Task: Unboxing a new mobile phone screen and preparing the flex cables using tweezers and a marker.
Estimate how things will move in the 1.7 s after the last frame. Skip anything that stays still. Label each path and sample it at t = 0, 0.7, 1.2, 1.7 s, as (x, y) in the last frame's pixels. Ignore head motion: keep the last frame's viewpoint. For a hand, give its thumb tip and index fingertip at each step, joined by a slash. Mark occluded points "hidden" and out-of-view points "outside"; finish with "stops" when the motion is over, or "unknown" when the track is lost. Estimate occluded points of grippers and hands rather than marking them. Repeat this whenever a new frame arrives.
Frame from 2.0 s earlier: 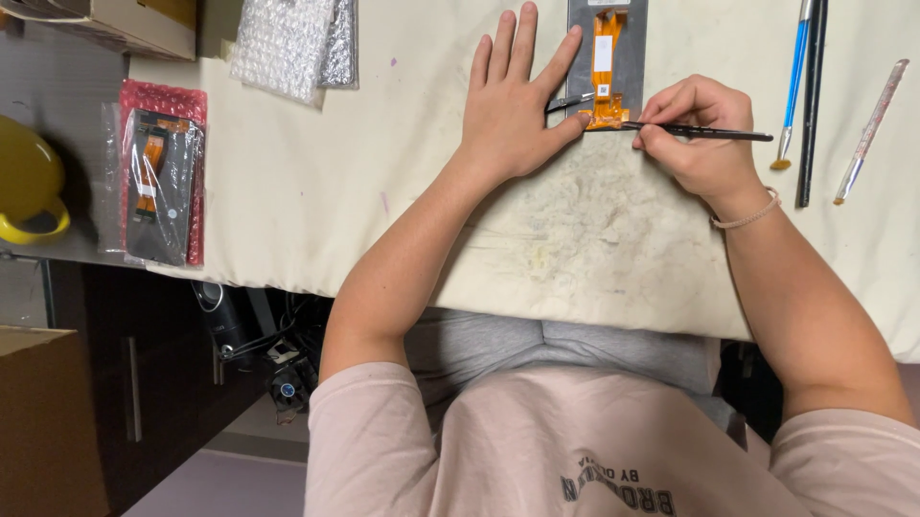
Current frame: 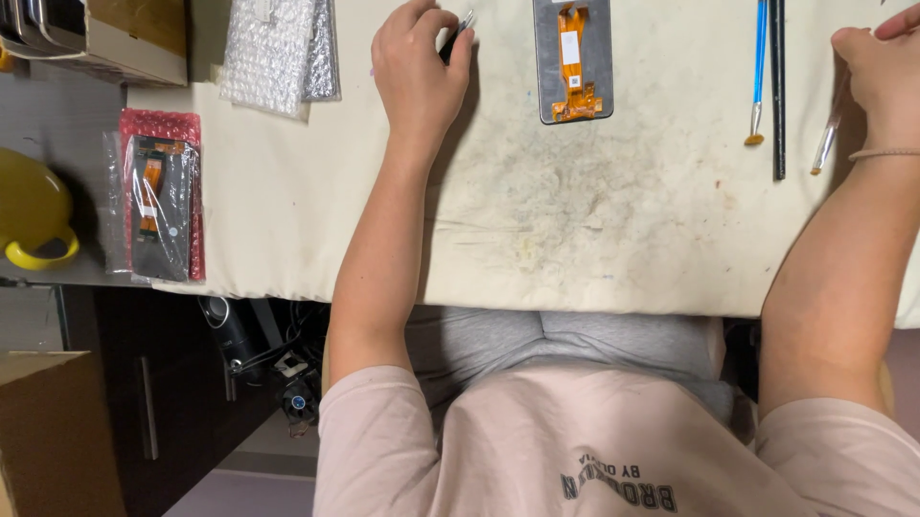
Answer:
black tweezers: (451, 42) (424, 82) (424, 82) hidden
brush with pale pink handle: (835, 112) (828, 30) (765, 63) (789, 57)
left hand: (464, 31)/(454, 33) (526, 61)/(510, 31) (582, 119)/(548, 39) (530, 123)/(524, 42)
right hand: (846, 32)/(884, 33) outside/(874, 53) (731, 32)/(713, 65) (775, 3)/(774, 31)

